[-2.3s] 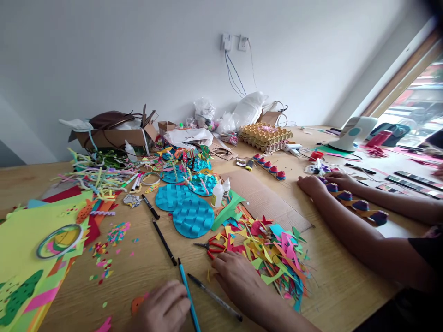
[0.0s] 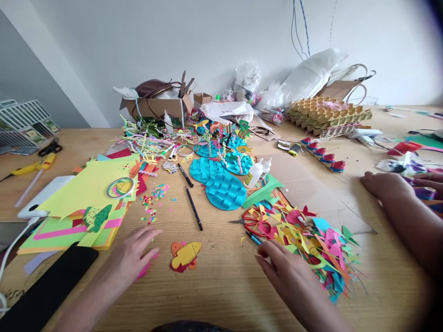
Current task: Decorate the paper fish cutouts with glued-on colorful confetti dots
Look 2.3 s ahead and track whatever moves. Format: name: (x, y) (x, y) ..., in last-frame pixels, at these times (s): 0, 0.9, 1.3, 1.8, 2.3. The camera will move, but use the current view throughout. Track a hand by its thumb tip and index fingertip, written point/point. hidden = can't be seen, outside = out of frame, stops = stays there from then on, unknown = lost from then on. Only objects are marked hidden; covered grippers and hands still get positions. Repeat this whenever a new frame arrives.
plain yellow paper fish: (186, 255) (182, 258) (218, 248) (231, 244) (231, 244)
pink paper fish: (145, 268) (135, 266) (137, 263) (127, 272) (162, 272)
second pink paper fish: hidden hidden hidden (146, 250) (186, 251)
red paper fish: (181, 267) (181, 267) (181, 267) (177, 263) (192, 248)
orange paper fish: (178, 247) (178, 247) (178, 247) (176, 249) (194, 236)
second red paper fish: hidden hidden (214, 257) (229, 253) (229, 253)
left hand: (157, 244)/(163, 233) (145, 263)/(151, 251) (150, 259)/(146, 268) (147, 257)/(149, 261) (172, 265)/(184, 260)
right hand: (259, 255)/(258, 260) (204, 250)/(199, 253) (238, 242)/(234, 247) (185, 301)/(171, 268) (201, 284)/(189, 253)

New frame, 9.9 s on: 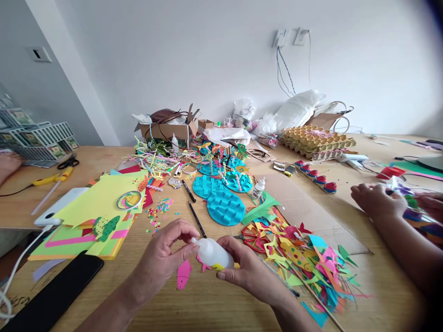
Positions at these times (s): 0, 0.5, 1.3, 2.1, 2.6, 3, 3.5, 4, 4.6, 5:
glue bottle with yellow label: (215, 255) (219, 250) (216, 248) (216, 245) (216, 244) (216, 251) (221, 256) stops
left hand: (196, 244)/(199, 241) (195, 238)/(197, 231) (187, 225)/(193, 227) (190, 225)/(187, 233) (193, 230)/(192, 224) (190, 225)/(192, 226) (191, 229)/(194, 219) (193, 230)/(193, 231) (195, 231)/(198, 222) (195, 229)/(196, 235)
right hand: (215, 277)/(214, 255) (217, 267)/(216, 247) (212, 265)/(208, 241) (212, 257)/(213, 232) (210, 262)/(210, 238) (220, 254)/(209, 251) (226, 242)/(213, 249) stops

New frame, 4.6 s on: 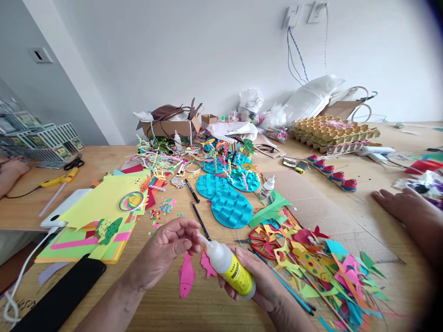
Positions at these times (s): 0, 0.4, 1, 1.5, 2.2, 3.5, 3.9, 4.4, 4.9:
glue bottle with yellow label: (230, 267) (227, 270) (228, 263) (239, 282) (237, 289) stops
yellow paper fish with confetti dots: (312, 264) (312, 264) (312, 264) (312, 264) (312, 264) (312, 264) (312, 264) (313, 255) (262, 225)
left hand: (196, 241)/(200, 230) (196, 238)/(198, 244) (186, 227)/(186, 232) (181, 238)/(178, 239) (222, 241)/(220, 238) (206, 258)/(205, 265) (189, 264)/(185, 266) (185, 261)/(186, 259) (200, 249)/(201, 244)
right hand: (235, 249)/(216, 261) (233, 252)/(216, 260) (236, 253)/(221, 255) (236, 310)/(232, 277) (257, 269)/(252, 265) (322, 252)/(314, 254) (321, 255)/(312, 254) (321, 250)/(320, 257) (270, 227)/(274, 233)

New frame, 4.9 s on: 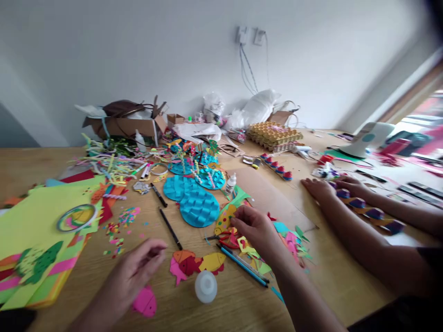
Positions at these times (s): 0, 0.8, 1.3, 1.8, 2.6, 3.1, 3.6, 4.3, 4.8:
pink paper fish: (144, 302) (144, 302) (144, 302) (144, 302) (144, 302) (144, 302) (144, 302) (155, 284) (155, 284)
glue bottle with yellow label: (206, 287) (206, 287) (206, 287) (206, 287) (206, 287) (206, 287) (204, 289) (191, 256) (183, 241)
yellow paper fish with confetti dots: (226, 219) (199, 228) (195, 226) (185, 245) (98, 184) (93, 183) (94, 197) stops
left hand: (166, 257)/(168, 251) (197, 230)/(195, 234) (190, 228)/(191, 228) (177, 240)/(188, 230) (104, 184)/(97, 188) (97, 188)/(90, 185) (123, 298)/(128, 270) (143, 307)/(158, 279) (143, 322)/(155, 295)
right hand: (232, 221)/(236, 225) (204, 236)/(203, 238) (205, 240)/(204, 242) (202, 239)/(199, 243) (221, 246)/(217, 248) unknown

